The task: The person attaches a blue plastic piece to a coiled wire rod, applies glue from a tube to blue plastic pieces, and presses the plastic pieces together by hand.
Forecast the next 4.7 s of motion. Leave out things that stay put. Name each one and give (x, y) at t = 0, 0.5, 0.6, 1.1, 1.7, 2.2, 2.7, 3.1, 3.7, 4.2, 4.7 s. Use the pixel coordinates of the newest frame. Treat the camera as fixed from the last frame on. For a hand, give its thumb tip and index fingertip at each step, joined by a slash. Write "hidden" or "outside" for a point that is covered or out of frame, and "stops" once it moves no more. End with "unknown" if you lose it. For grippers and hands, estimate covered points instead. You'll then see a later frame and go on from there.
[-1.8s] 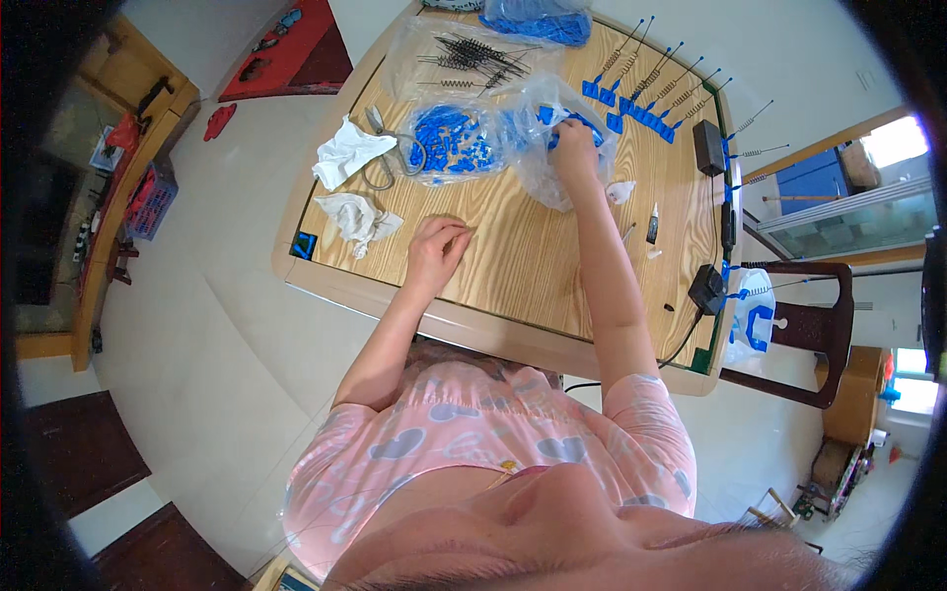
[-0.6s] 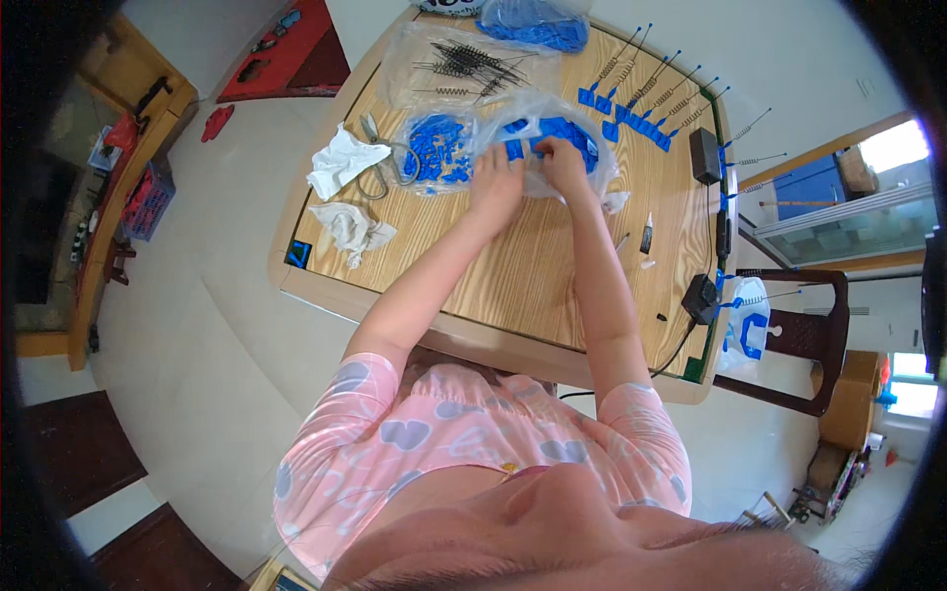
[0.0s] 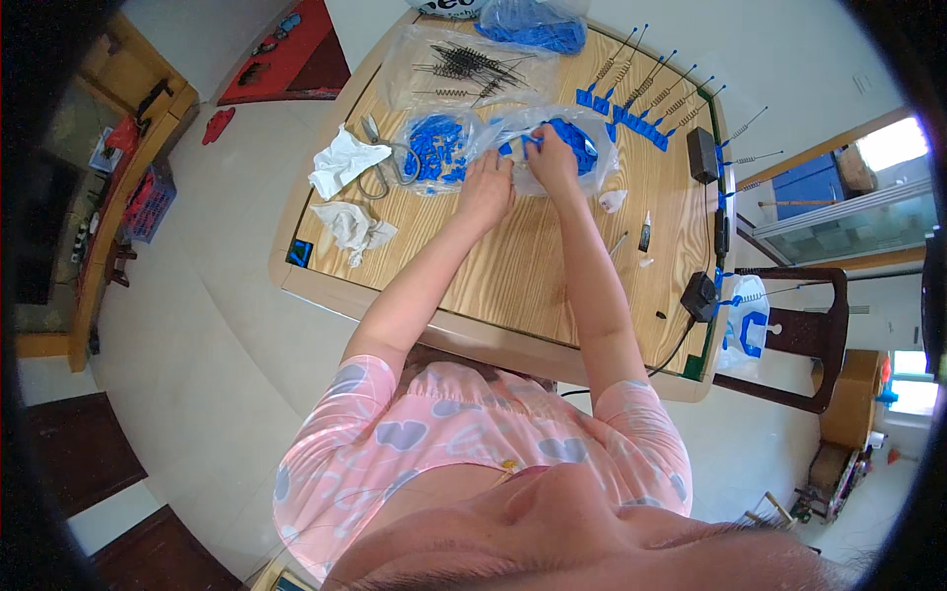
blue plastic piece with round hole: hidden hidden hidden hidden (465, 237) (465, 255) (454, 253) (444, 257) (446, 279) stops
blue rectangular slotted plastic plate: hidden (468, 227) (454, 254) (424, 261) (438, 281) stops
white glue tube: (611, 199) (611, 199) (611, 199) (611, 199) (611, 199) (611, 199) (611, 199) (622, 195) (472, 247) stops
left hand: (510, 183)/(507, 153) (484, 223)/(475, 188) (471, 240)/(461, 208) (451, 226)/(448, 217) (452, 228)/(457, 222) (447, 252)/(469, 245) (437, 255)/(467, 247) (425, 259)/(454, 251) (429, 277)/(459, 281) stops
right hand: (528, 145)/(541, 134) (519, 184)/(517, 170) (543, 167)/(544, 156) (574, 151)/(581, 144) (480, 225)/(482, 215) (470, 275)/(477, 239) (575, 221)/(598, 201) (617, 201)/(631, 200) (486, 252)/(472, 233) (485, 251)/(467, 233) (483, 252)/(462, 235)

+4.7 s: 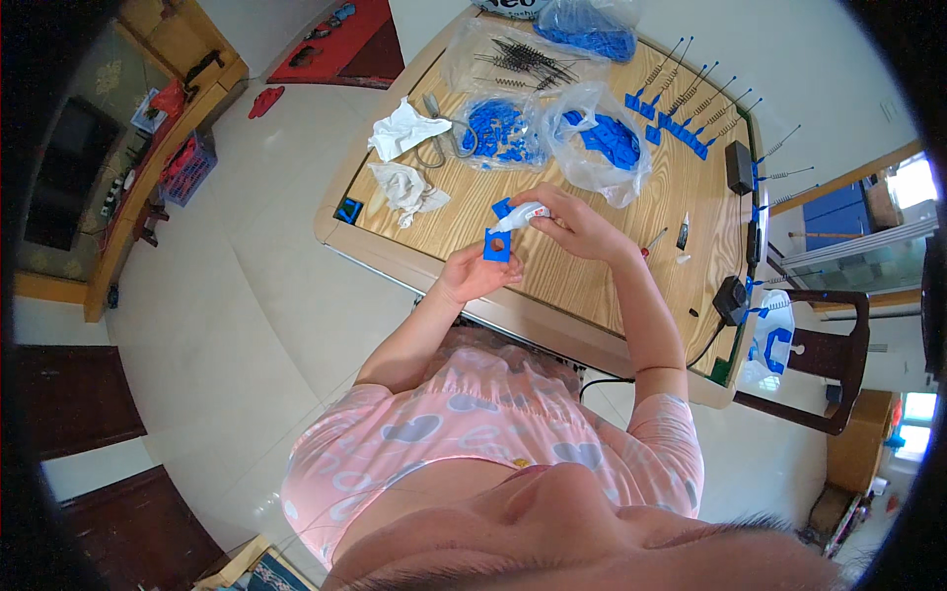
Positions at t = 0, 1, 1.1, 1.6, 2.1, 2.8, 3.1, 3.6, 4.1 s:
white glue tube: (522, 216) (522, 217) (522, 217) (525, 215) (533, 214) (535, 218) (542, 221) (524, 241) (522, 241)
left hand: (480, 241)/(509, 247) (481, 242)/(512, 248) (481, 242)/(512, 248) (478, 241)/(509, 245) (480, 241)/(509, 244) (475, 242)/(506, 246) (474, 239)/(497, 231) stops
right hand: (535, 220)/(516, 201) (536, 221)/(518, 206) (536, 221)/(518, 206) (538, 220)/(520, 201) (547, 221)/(531, 203) (550, 223)/(535, 206) (556, 231)/(545, 208) (546, 250)/(530, 229) (546, 253)/(530, 230)

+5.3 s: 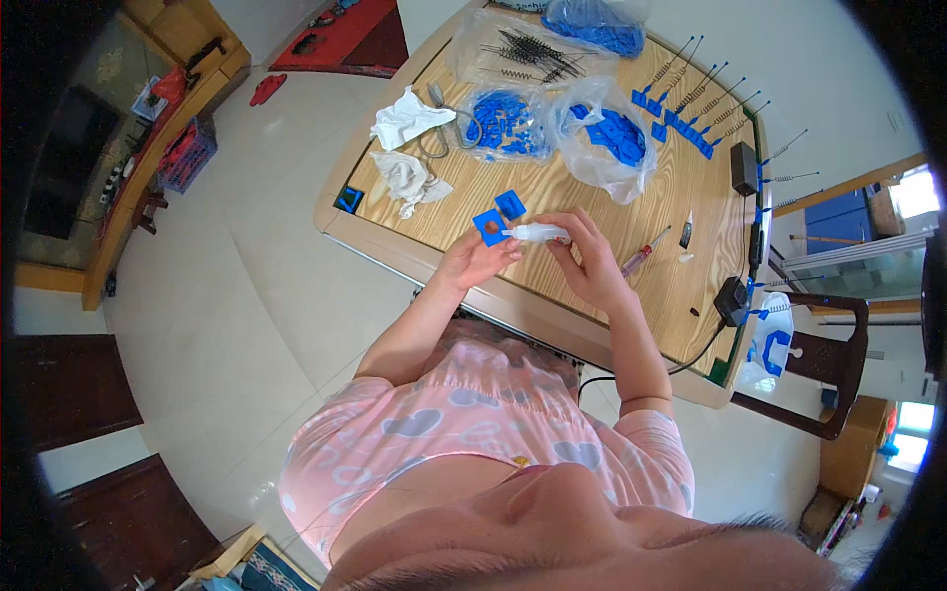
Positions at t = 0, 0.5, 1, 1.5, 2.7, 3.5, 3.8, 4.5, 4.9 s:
blue plastic piece with round hole: (491, 228) (490, 227) (489, 225) (490, 224) (488, 222) (497, 224) (507, 231) (524, 247) (531, 246)
white glue tube: (539, 232) (542, 230) (545, 232) (547, 232) (667, 173) stops
left hand: (475, 232)/(495, 224) (475, 232)/(496, 223) (474, 230)/(498, 221) (472, 229)/(497, 219) (470, 229)/(496, 217) (476, 228)/(499, 223) (487, 233)/(513, 230) (503, 241)/(528, 243) (508, 240)/(533, 243)
right hand: (555, 244)/(544, 221) (558, 241)/(551, 218) (554, 244)/(550, 221) (553, 248)/(550, 222) (660, 185)/(670, 168) (638, 191)/(641, 179) (539, 232)/(512, 228) (549, 244)/(498, 237) (547, 241)/(501, 234)

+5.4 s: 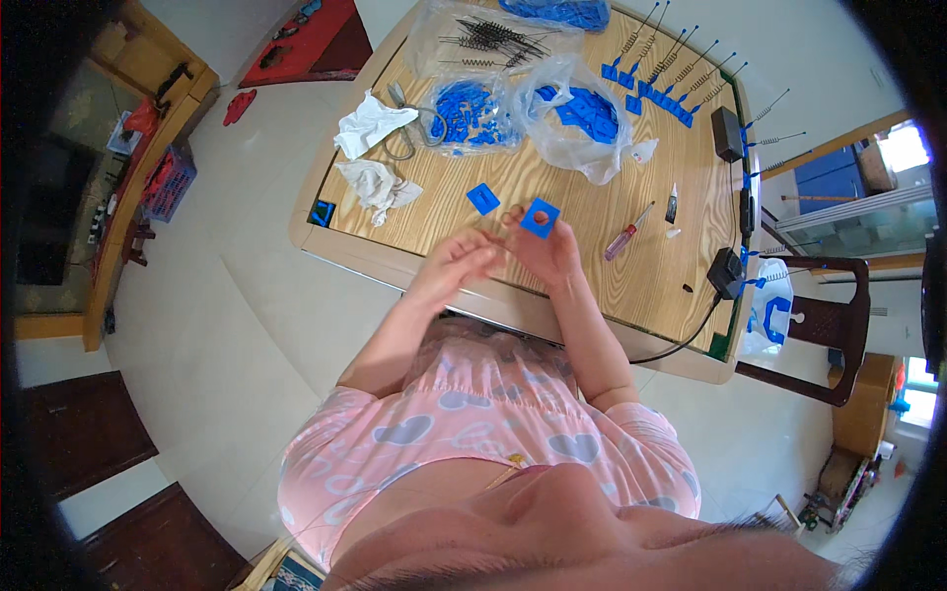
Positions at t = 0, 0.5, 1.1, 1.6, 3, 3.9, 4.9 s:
blue plastic piece with round hole: (540, 219) (543, 212) (534, 206) (497, 195) (486, 211) stops
left hand: (483, 240)/(491, 242) (487, 196)/(467, 184) (476, 216)/(478, 196) (482, 223)/(483, 199) (480, 224)/(479, 202) stops
right hand: (562, 221)/(526, 211) (566, 219)/(538, 201) (552, 210)/(524, 194) (504, 213)/(498, 188) (489, 226)/(476, 196) stops

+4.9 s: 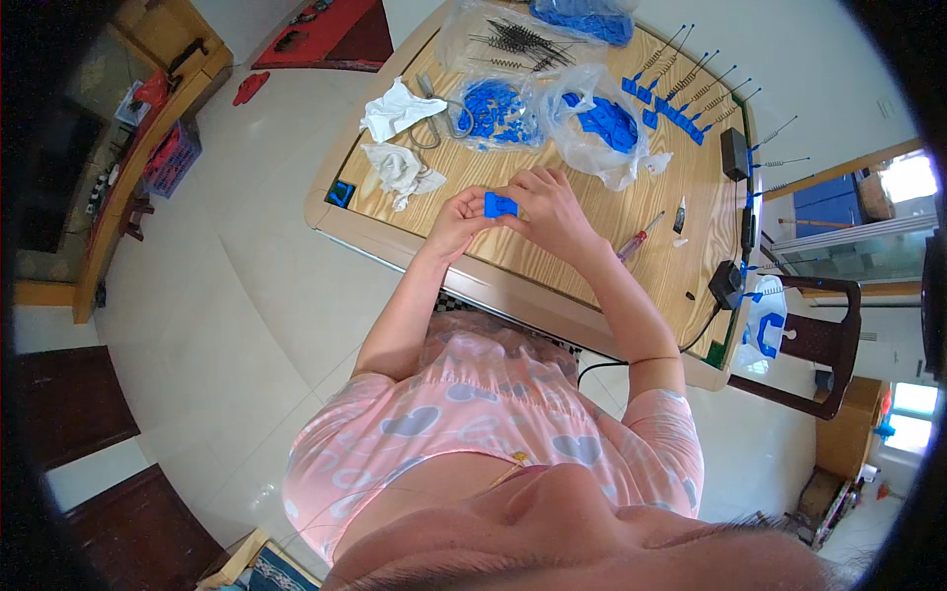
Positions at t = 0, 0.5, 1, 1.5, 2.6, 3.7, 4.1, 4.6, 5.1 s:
blue plastic piece with round hole: (506, 205) (506, 205) (498, 207) (498, 207) (496, 206) (524, 180) stops
blue rectangular slotted plastic plate: (494, 205) (494, 205) (498, 205) (498, 206) (496, 205) (524, 179) stops
left hand: (496, 219)/(494, 198) (497, 218)/(495, 199) (494, 217)/(492, 196) (491, 220)/(492, 195) (492, 218)/(494, 191) (518, 332)/(521, 327) (511, 356)/(511, 345) (531, 331)/(529, 334) (474, 324)/(476, 319)
right hand: (508, 219)/(502, 194) (508, 219)/(504, 195) (507, 223)/(505, 182) (505, 225)/(502, 187) (510, 223)/(513, 192) (539, 190)/(551, 160) (552, 226)/(553, 207) (555, 273)/(553, 259) (530, 342)/(533, 335)

